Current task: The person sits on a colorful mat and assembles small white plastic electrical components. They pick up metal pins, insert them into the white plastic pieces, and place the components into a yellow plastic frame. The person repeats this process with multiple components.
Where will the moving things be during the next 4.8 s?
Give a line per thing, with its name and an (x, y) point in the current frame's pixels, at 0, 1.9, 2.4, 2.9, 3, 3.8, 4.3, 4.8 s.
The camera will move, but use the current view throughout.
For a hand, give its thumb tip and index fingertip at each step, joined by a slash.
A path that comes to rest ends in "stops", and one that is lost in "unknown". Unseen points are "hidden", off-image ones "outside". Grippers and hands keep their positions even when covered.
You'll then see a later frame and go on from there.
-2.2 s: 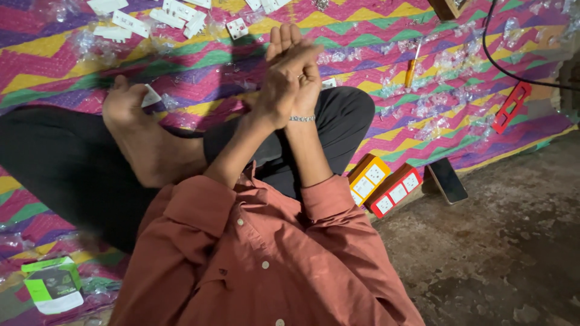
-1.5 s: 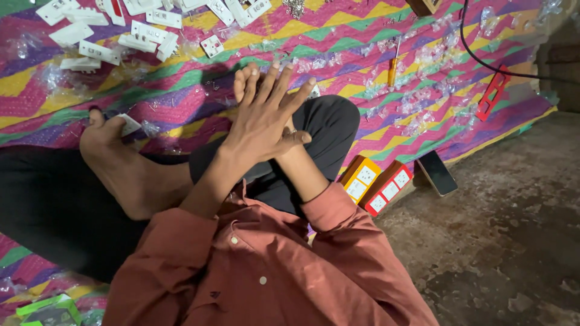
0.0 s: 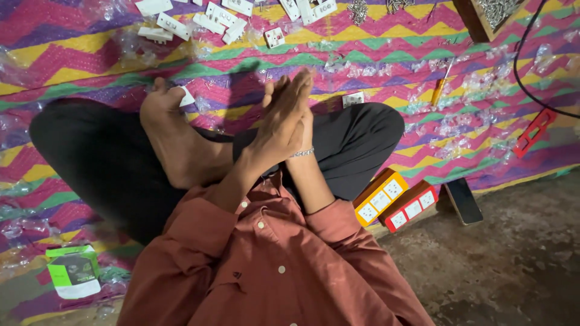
yellow plastic frame with three openings: hidden hidden outside outside outside outside (246, 26) (272, 64)
wooden box with orange sides: hidden hidden outside outside outside outside (236, 3) (271, 55)
left hand: (299, 114)/(310, 79) (182, 90)/(183, 82) (85, 49)/(53, 18) outside outside outside (239, 21)/(257, 3) (268, 76)/(283, 51)

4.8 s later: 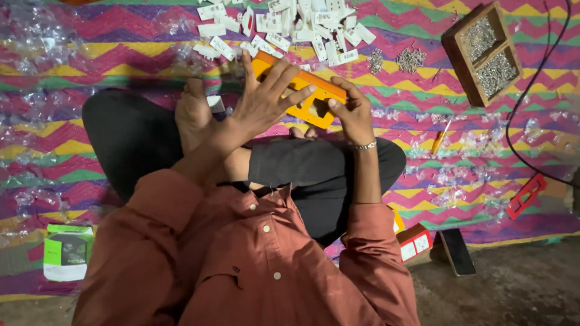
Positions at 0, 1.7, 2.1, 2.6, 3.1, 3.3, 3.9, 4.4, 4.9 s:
yellow plastic frame with three openings: (297, 92) (278, 84) (282, 88) (294, 78) (307, 101) (311, 118) (325, 135) stops
wooden box with orange sides: (303, 79) (238, 87) stops
white square socket module: hidden hidden (266, 97) (266, 97) (280, 111) (279, 118) (285, 131) stops
left hand: (291, 103)/(309, 83) (246, 119)/(236, 66) (250, 121)/(245, 74) (274, 119)/(255, 72) (276, 114)/(268, 90) (278, 118)/(270, 103) (291, 140)/(275, 126) (295, 143)/(277, 128) (295, 141)/(273, 122)
right hand: (330, 101)/(334, 79) outside (276, 97)/(276, 96) (331, 94)/(364, 81) (314, 113)/(314, 112) (319, 128)/(316, 123) (323, 144)/(324, 137) (328, 146)/(328, 139) (329, 146)/(329, 141)

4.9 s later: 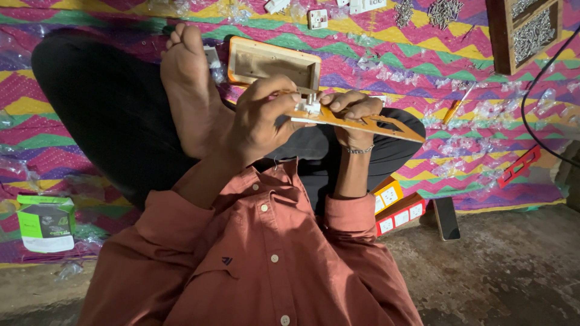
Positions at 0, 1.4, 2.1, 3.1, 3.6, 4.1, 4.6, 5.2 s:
yellow plastic frame with three openings: (357, 122) (333, 97) (335, 91) (376, 55) (359, 57) (286, 61) (284, 43) (284, 43)
white square socket module: (309, 110) (298, 80) (292, 80) (265, 64) (269, 70) (273, 61) (265, 55) (288, 80)
left hand: (313, 118)/(293, 98) (311, 92)/(285, 68) (296, 93)/(281, 63) (253, 70)/(257, 35) (264, 84)/(259, 45) (280, 81)/(264, 58) (270, 75)/(254, 46) (284, 86)/(289, 69)
right hand: (349, 123)/(348, 116) (328, 112)/(325, 101) (327, 99)/(325, 91) (376, 75)/(375, 62) (359, 74)/(359, 65) (297, 71)/(295, 63) (295, 92)/(285, 84) (295, 82)/(293, 77)

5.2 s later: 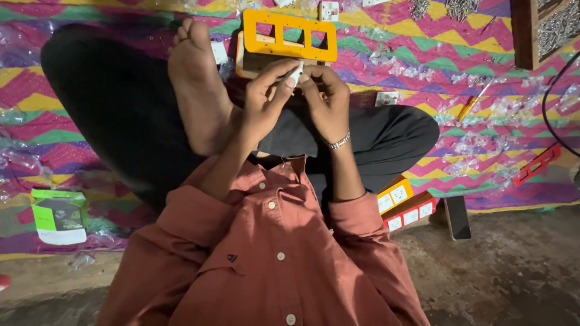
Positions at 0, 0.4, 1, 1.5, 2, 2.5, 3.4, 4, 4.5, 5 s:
yellow plastic frame with three openings: (290, 35) (290, 35) (290, 35) (290, 35) (290, 35) (290, 35) (299, 32) (295, 38) (291, 55) (292, 58)
white square socket module: (295, 75) (295, 75) (292, 74) (291, 74) (296, 80) (294, 79) (248, 49) (254, 35) (244, 47) (242, 49)
left hand: (291, 81)/(296, 64) (294, 84)/(297, 66) (292, 84)/(295, 66) (292, 84)/(295, 67) (298, 89)/(299, 69) (297, 88)/(297, 69) (233, 44)/(212, 31) (268, 55)/(252, 36) (262, 60)/(243, 60) (258, 56)/(237, 62)
right hand: (303, 77)/(300, 71) (308, 79)/(306, 74) (322, 72)/(316, 71) (326, 71)/(320, 71) (310, 77)/(308, 70) (310, 73)/(306, 75) (335, 20)/(342, 46) (345, 57)/(337, 66) (341, 75)/(332, 73) (343, 77)/(332, 74)

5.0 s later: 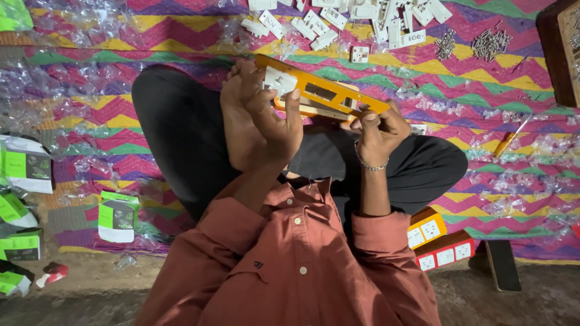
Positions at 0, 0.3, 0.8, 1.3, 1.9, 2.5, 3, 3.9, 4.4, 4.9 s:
yellow plastic frame with three openings: (321, 91) (321, 89) (325, 88) (318, 97) (278, 132) (318, 144) (326, 144) (269, 175) (328, 166) (255, 146)
white square socket module: (280, 83) (282, 81) (287, 78) (283, 87) (299, 113) (320, 125) (318, 121) (318, 151) (334, 144) (289, 125)
left hand: (293, 90)/(275, 93) (298, 88)/(278, 86) (290, 81)/(281, 80) (284, 90)/(281, 68) (280, 108)/(308, 93) (308, 119)/(326, 97) (311, 112)/(321, 97) (329, 137)/(358, 126) (338, 150)/(343, 122) (267, 110)/(298, 90)
right hand: (368, 109)/(360, 107) (371, 112)/(360, 110) (374, 110)/(362, 112) (367, 120)/(362, 117) (357, 96)/(355, 89) (325, 107)/(326, 108) (324, 111)/(322, 106) (414, 131)/(393, 119) (348, 129)/(337, 121) (348, 121)/(343, 116)

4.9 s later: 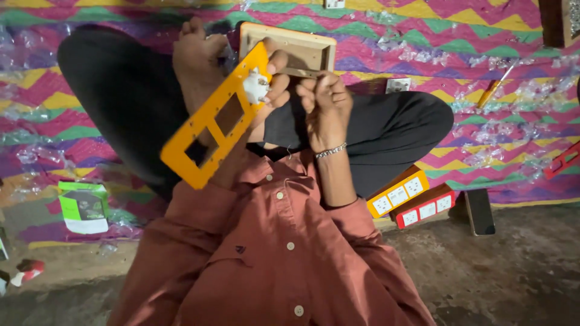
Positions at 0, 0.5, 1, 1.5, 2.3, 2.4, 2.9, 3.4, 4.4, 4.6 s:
yellow plastic frame with three openings: (219, 116) (272, 119) (294, 126) (294, 131) (288, 128) (288, 128) (290, 120) (290, 118) (309, 116) (305, 121)
white square socket module: (256, 87) (284, 94) (292, 98) (300, 99) (287, 92) (287, 94) (291, 87) stops
left hand: (227, 71)/(262, 44) (271, 77)/(296, 59) (292, 79)/(302, 60) (289, 85)/(300, 63) (280, 80)/(289, 59) (280, 81)/(289, 58) (285, 78)/(293, 51) (290, 81)/(297, 51) (293, 80)/(299, 51) (293, 80)/(299, 57)
right hand: (324, 78)/(319, 73) (303, 83)/(302, 76) (301, 93)/(302, 81) (304, 96)/(307, 88) (294, 81)/(292, 80) (295, 80)/(292, 82) (304, 71)/(300, 69) (305, 73)/(302, 58) (307, 69)/(301, 59) (307, 74)/(301, 64)

